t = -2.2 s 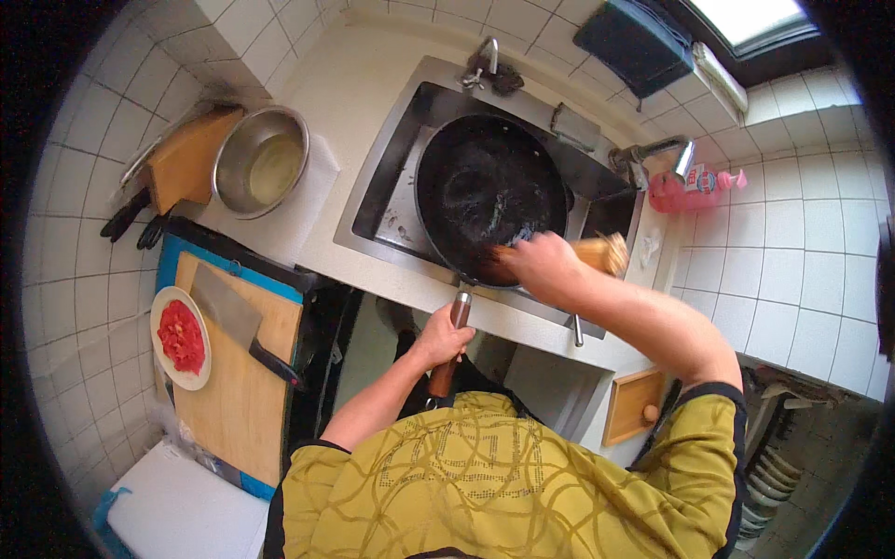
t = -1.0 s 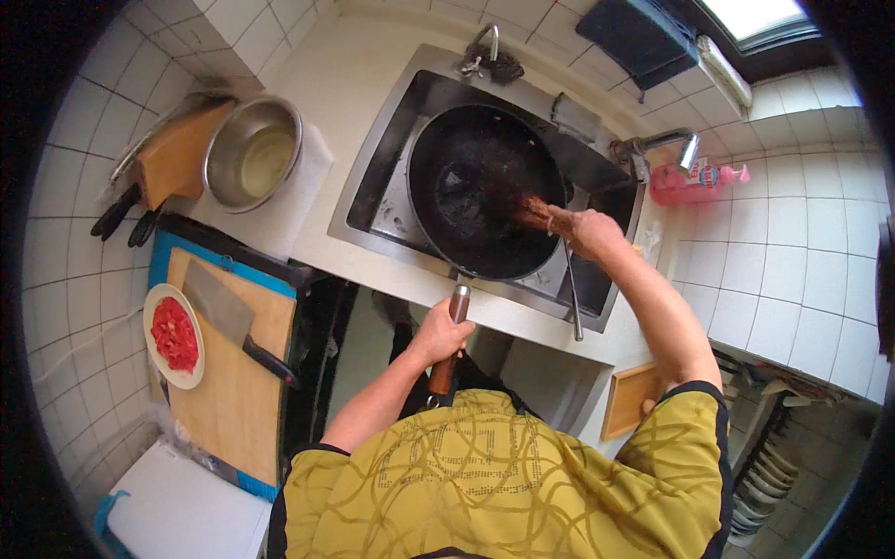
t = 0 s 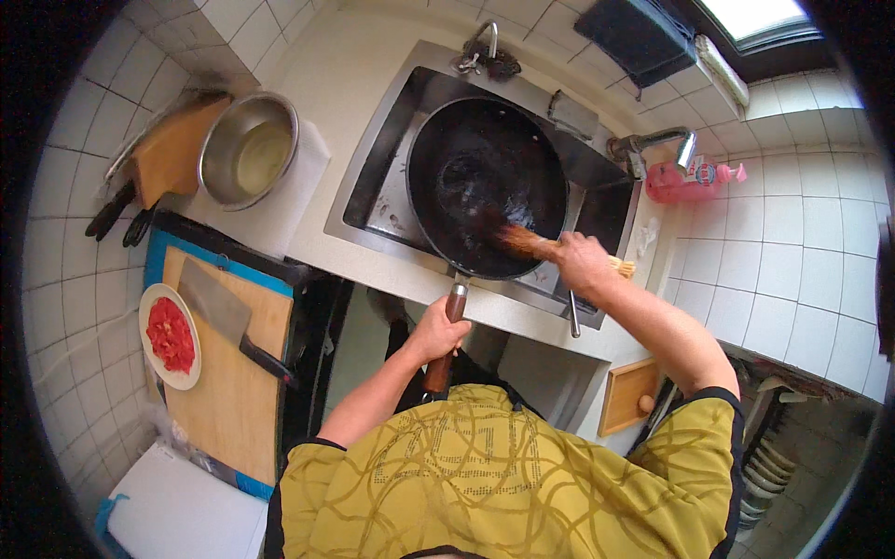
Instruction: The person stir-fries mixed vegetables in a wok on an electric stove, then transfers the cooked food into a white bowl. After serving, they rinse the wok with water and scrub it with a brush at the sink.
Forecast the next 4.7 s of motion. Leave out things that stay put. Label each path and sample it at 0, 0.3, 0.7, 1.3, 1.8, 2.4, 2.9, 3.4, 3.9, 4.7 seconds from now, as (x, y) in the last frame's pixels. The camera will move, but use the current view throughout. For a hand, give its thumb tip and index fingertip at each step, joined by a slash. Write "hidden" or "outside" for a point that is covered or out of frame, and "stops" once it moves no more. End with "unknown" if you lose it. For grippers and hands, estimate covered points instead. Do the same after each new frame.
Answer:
bamboo wok brush: (559, 252) (552, 188) (538, 223) (544, 204) (510, 189) (611, 186) (552, 264) (517, 186) (512, 203) (575, 236)
right hand: (562, 255)/(544, 243) (548, 197)/(533, 183) (535, 228)/(534, 221) (544, 212)/(536, 199) (510, 201)/(494, 193) (583, 191)/(590, 192) (554, 266)/(549, 262) (519, 210)/(514, 206) (506, 214)/(506, 211) (566, 237)/(559, 234)

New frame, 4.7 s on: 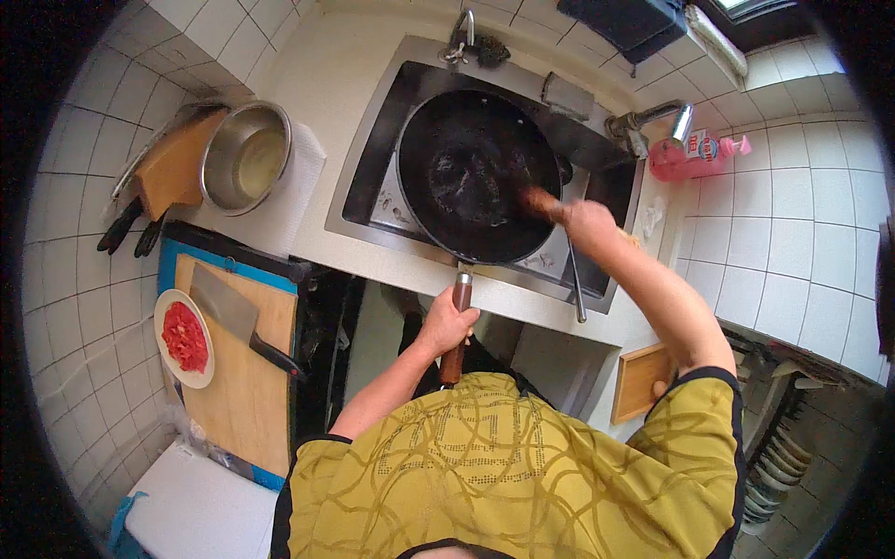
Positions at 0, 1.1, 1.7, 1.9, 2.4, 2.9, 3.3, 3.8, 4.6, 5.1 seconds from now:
bamboo wok brush: (576, 218) (591, 222) (579, 198) (557, 207) (552, 214) (581, 207) (528, 187) (545, 228) (498, 141) (589, 156)
right hand: (567, 220)/(560, 217) (579, 234)/(580, 232) (579, 217)/(559, 185) (554, 216)/(547, 182) (553, 234)/(538, 189) (597, 216)/(562, 200) (548, 195)/(510, 180) (561, 235)/(526, 218) (505, 154)/(473, 139) (595, 167)/(572, 153)

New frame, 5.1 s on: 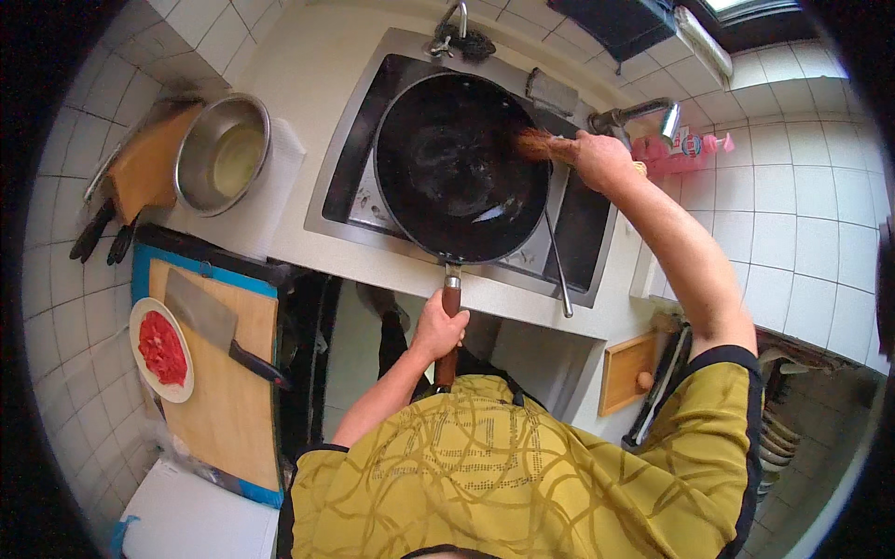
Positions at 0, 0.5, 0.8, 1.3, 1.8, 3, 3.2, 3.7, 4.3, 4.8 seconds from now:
black wok with wooden handle: (461, 168) (467, 169) (465, 169) (464, 171) (473, 169) (488, 158) (488, 165) (496, 180) stops
bamboo wok brush: (576, 152) (552, 244) (546, 145) (509, 114) (572, 238) (560, 277) (535, 253) (531, 262) stops
left hand: (467, 312)/(460, 305) (464, 313)/(455, 305) (464, 312)/(455, 304) (464, 312)/(454, 304) (449, 307)/(439, 300) (433, 304)/(421, 284) (441, 305)/(432, 290) (456, 319)/(449, 307) (462, 324)/(454, 315) (466, 323)/(459, 313)
right hand: (582, 163)/(559, 149) (561, 255)/(523, 243) (555, 162)/(526, 137) (524, 137)/(488, 107) (562, 280)/(575, 233) (531, 304)/(547, 256) (496, 289)/(522, 240) (538, 254)/(551, 234) (606, 134)/(603, 136) (607, 144)/(610, 146)

